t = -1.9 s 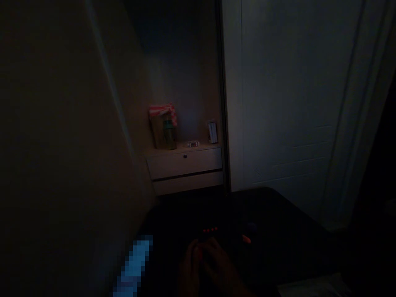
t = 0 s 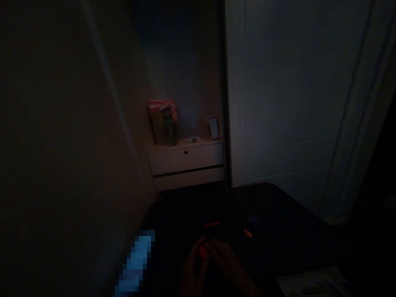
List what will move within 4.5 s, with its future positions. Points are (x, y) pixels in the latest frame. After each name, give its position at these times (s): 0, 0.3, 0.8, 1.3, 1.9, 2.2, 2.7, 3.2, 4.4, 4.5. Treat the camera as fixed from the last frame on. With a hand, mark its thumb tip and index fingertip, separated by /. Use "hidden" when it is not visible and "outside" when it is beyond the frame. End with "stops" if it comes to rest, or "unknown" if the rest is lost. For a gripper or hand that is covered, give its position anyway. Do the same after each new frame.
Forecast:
red clay lump: (202, 251) (198, 243) (196, 243) (198, 246) (203, 243) (201, 245) (201, 244) (198, 246) (197, 249) (195, 249)
left hand: (209, 252)/(206, 241) (196, 237)/(201, 245) (193, 238)/(200, 241) (193, 248)/(195, 240) (206, 255)/(199, 246) (199, 247)/(198, 245) (199, 247)/(200, 246) (199, 248)/(198, 251) stops
right hand: (206, 243)/(204, 253) (207, 237)/(206, 250) (199, 246)/(195, 238) (201, 249)/(195, 242) (205, 248)/(200, 244) (205, 249)/(200, 246) (204, 249)/(197, 246) (203, 249)/(195, 248) (204, 251)/(199, 255) (204, 250)/(199, 253)

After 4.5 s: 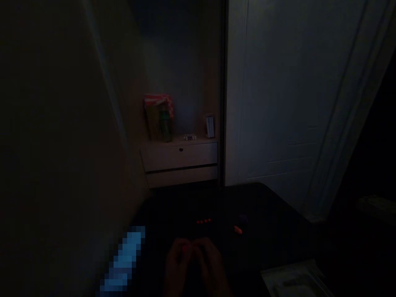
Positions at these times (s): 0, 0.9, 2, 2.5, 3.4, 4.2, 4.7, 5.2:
red clay lump: (187, 246) (185, 251) (199, 242) (202, 238) hidden (199, 237) (202, 237) (202, 238)
left hand: (193, 244)/(191, 246) (193, 245)/(193, 251) (195, 250)/(200, 245) (198, 249)/(201, 248) (196, 253)/(199, 247) (196, 251)/(200, 249) stops
right hand: (196, 247)/(191, 249) (200, 243)/(194, 242) (199, 240)/(197, 242) (201, 236)/(201, 241) (202, 242)/(196, 241) (201, 239)/(196, 238) (202, 235)/(199, 239) (202, 236)/(202, 239)

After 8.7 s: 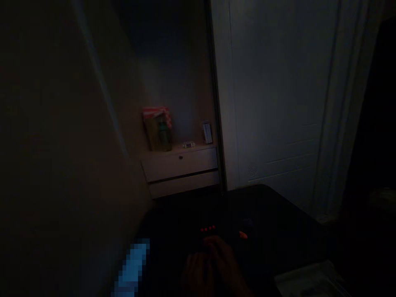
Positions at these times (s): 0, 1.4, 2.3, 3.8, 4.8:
left hand: (203, 258)/(208, 261) (201, 257)/(202, 254) (202, 257)/(205, 257) (200, 258)/(204, 251) (203, 254)/(205, 251)

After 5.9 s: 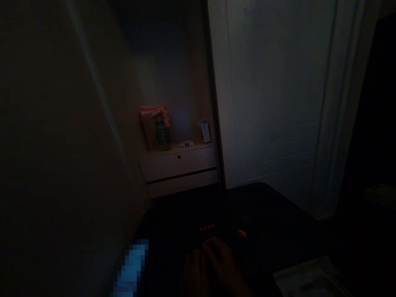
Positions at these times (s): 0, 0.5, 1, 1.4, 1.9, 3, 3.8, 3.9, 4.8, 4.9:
red clay lump: (204, 247) (204, 246) (203, 247) (202, 246) (203, 247) (203, 251) (207, 247) (208, 247) (199, 254) (198, 255)
left hand: (200, 257)/(203, 256) (201, 258)/(205, 259) (200, 255)/(201, 254) (199, 253)/(199, 250) (197, 255)/(199, 249) (198, 252)/(200, 250) (196, 253)/(197, 250) (195, 253)/(196, 249) (196, 255)/(192, 252) (196, 255)/(193, 253)
right hand: (204, 243)/(202, 249) (204, 243)/(202, 249) (205, 244)/(202, 249) (203, 244)/(202, 249) (205, 244)/(202, 250) (201, 250)/(197, 252) (206, 251)/(202, 244) (207, 252)/(201, 246) (202, 267)/(196, 260) (202, 269)/(195, 262)

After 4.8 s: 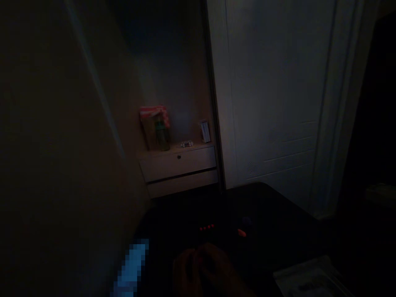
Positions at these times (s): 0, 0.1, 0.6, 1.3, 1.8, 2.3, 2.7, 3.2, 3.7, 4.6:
red clay lump: (199, 254) (197, 255) (198, 249) (205, 246) (202, 247) (203, 247) (205, 247) (202, 248) (201, 252) (202, 248)
left hand: (195, 255)/(192, 252) (195, 255)/(192, 253) (197, 254)/(196, 247) (199, 260)/(201, 248) (200, 257)/(201, 248) (201, 261)/(203, 249) (202, 259)/(202, 249) (201, 258)/(201, 250) (201, 257)/(199, 250) (201, 256)/(200, 253)
right hand: (201, 267)/(195, 260) (201, 270)/(194, 262) (202, 257)/(196, 253) (202, 248)/(203, 247) (203, 246)/(203, 252) stops

